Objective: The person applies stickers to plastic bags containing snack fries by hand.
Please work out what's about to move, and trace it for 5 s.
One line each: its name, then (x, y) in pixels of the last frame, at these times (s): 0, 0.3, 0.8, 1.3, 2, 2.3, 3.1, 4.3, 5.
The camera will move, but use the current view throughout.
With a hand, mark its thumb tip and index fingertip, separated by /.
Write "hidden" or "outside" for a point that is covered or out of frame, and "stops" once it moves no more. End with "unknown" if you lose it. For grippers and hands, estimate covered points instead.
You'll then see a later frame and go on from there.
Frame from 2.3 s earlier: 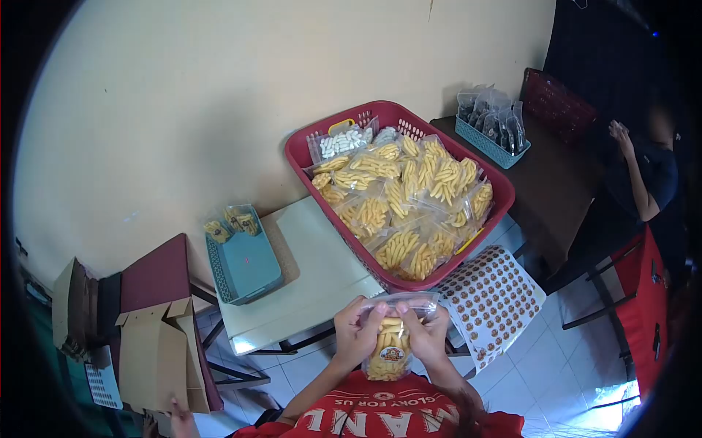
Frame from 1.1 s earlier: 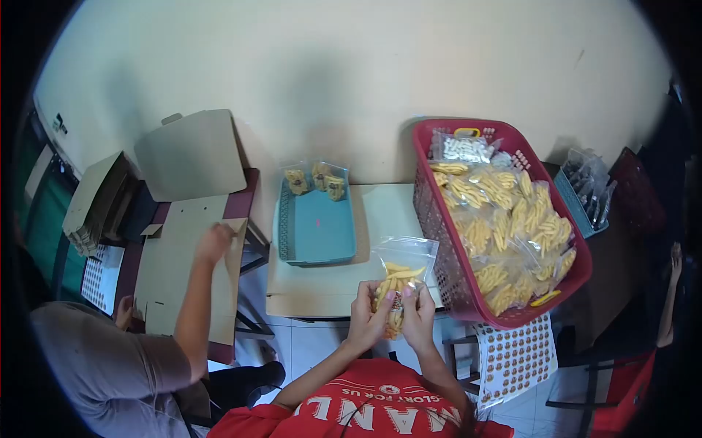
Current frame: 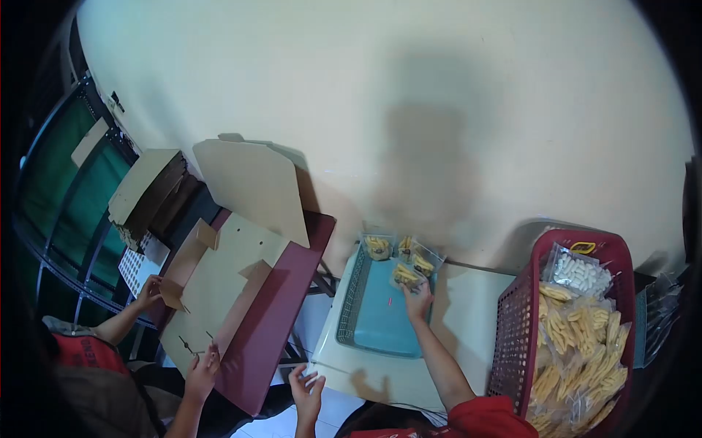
clear bag of snack fries: hidden hidden hidden hidden (601, 415) (601, 415) (601, 415) outside outside
left hand: (324, 380)/(305, 367) (328, 380)/(313, 369) (334, 359)/(323, 343) (390, 376)/(391, 360) outside outside outside unknown
right hand: (401, 285)/(413, 279) (402, 268)/(414, 264) (416, 299)/(431, 296) (428, 421)/(432, 418) outside outside unknown

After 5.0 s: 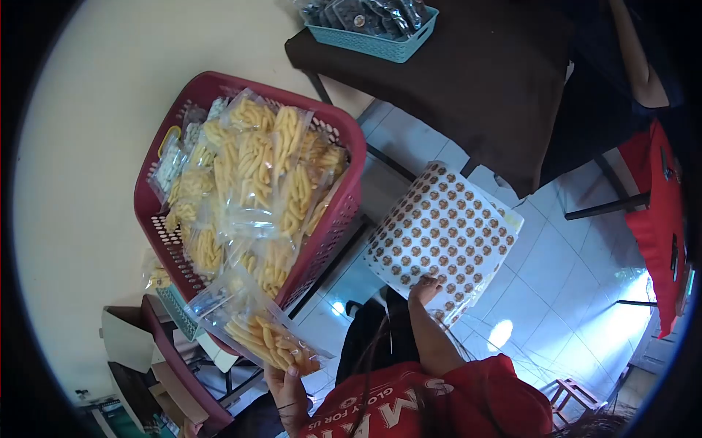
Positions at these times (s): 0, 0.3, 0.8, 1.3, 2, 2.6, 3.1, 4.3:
clear bag of snack fries: (261, 331) (236, 343) (209, 351) (194, 376) (182, 364) (164, 352) (151, 344) (161, 357)
round brown sticker: hidden hidden hidden (182, 390) (172, 380) (160, 363) (149, 355) (162, 362)
left hand: (292, 369)/(279, 342) (263, 380)/(251, 352) (207, 393)/(206, 371) (197, 401)/(184, 385) (178, 383)/(174, 370) (161, 368)/(158, 354) (146, 358)/(146, 347) (160, 366)/(163, 359)
right hand: (423, 279)/(429, 278) (424, 277)/(429, 280) (416, 284)/(418, 283) (182, 391)/(179, 385) (171, 379)/(168, 370) (157, 363)/(154, 354) (147, 352)/(144, 341) (159, 366)/(165, 361)

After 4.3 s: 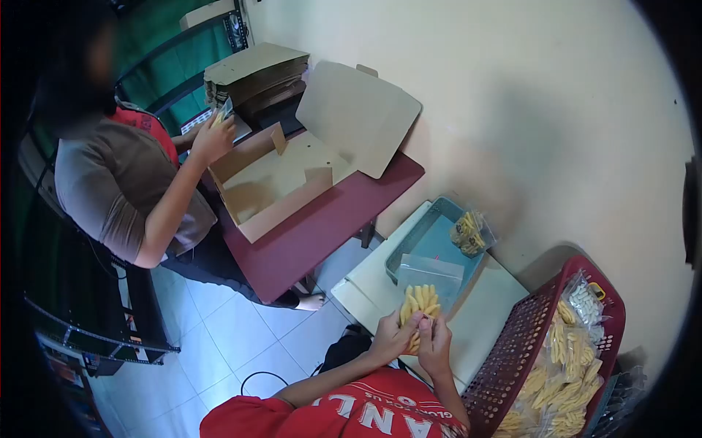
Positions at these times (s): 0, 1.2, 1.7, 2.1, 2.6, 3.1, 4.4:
clear bag of snack fries: (423, 303) (464, 225) (466, 224) (466, 223) (468, 230) stops
left hand: (418, 314)/(418, 305) (341, 230)/(331, 215) (334, 232)/(326, 219) (349, 236)/(346, 221) (411, 303)/(414, 282) (445, 410)/(462, 392) outside/(547, 436)
right hand: (424, 320)/(422, 317) (449, 224)/(456, 226) (452, 221)/(464, 224) (456, 228)/(469, 234) (458, 345)/(461, 344) (543, 430)/(551, 429) outside

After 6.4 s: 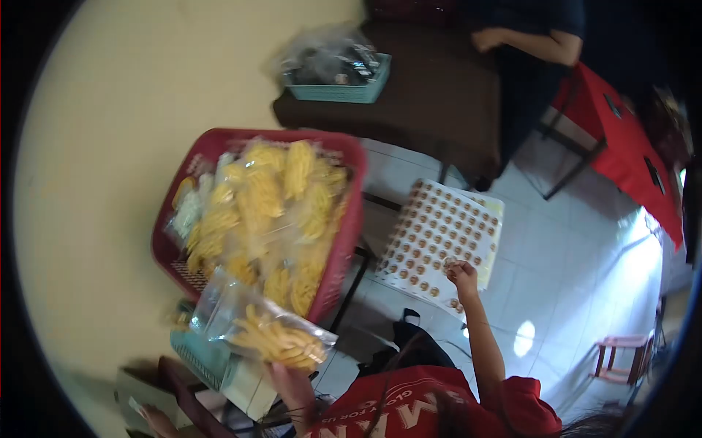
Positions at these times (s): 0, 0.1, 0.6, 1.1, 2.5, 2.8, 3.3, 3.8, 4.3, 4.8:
clear bag of snack fries: (267, 330) (262, 345) (209, 406) (203, 421) (174, 378) (177, 375) (186, 398) (190, 407) (160, 370) (177, 415)
round brown sticker: (452, 266) (426, 264) (225, 417) (212, 427) (179, 384) (181, 380) (191, 405) (194, 410) (189, 415) (182, 420)
left hand: (281, 358)/(267, 343) (272, 371)/(261, 353) (222, 424)/(215, 410) (215, 432)/(210, 423) (178, 386)/(179, 383) (177, 385)/(181, 381) (175, 390)/(175, 386) (171, 395)/(177, 389) (171, 428)/(167, 427) (168, 416)/(172, 413)
right hand: (452, 266)/(455, 265) (427, 266)/(428, 264) (229, 418)/(226, 414) (210, 426)/(211, 425) (173, 380)/(174, 375) (180, 380)/(178, 374) (179, 393)/(176, 385) (172, 386)/(172, 385) (150, 359)/(149, 352) (163, 397)/(160, 390)

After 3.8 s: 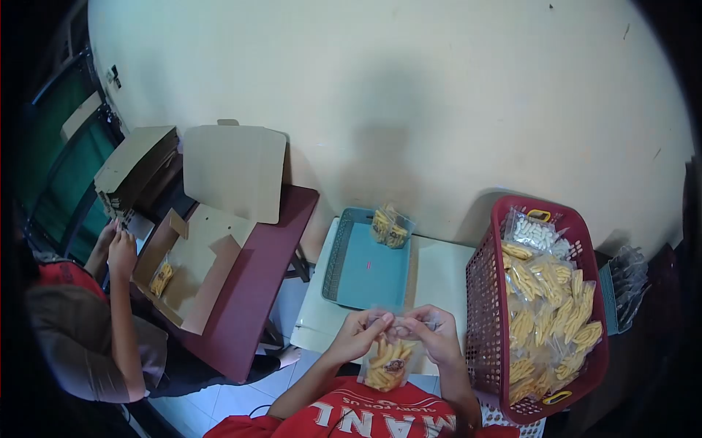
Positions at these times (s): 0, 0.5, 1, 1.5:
clear bag of snack fries: (388, 355) (449, 311) (386, 359) (353, 316)
left hand: (388, 317)/(397, 321) (303, 315)/(302, 309) (360, 335)/(367, 336) (337, 297)/(342, 297)
right hand: (410, 321)/(406, 316) (470, 299)/(478, 294) (410, 331)/(422, 325) (376, 307)/(375, 297)

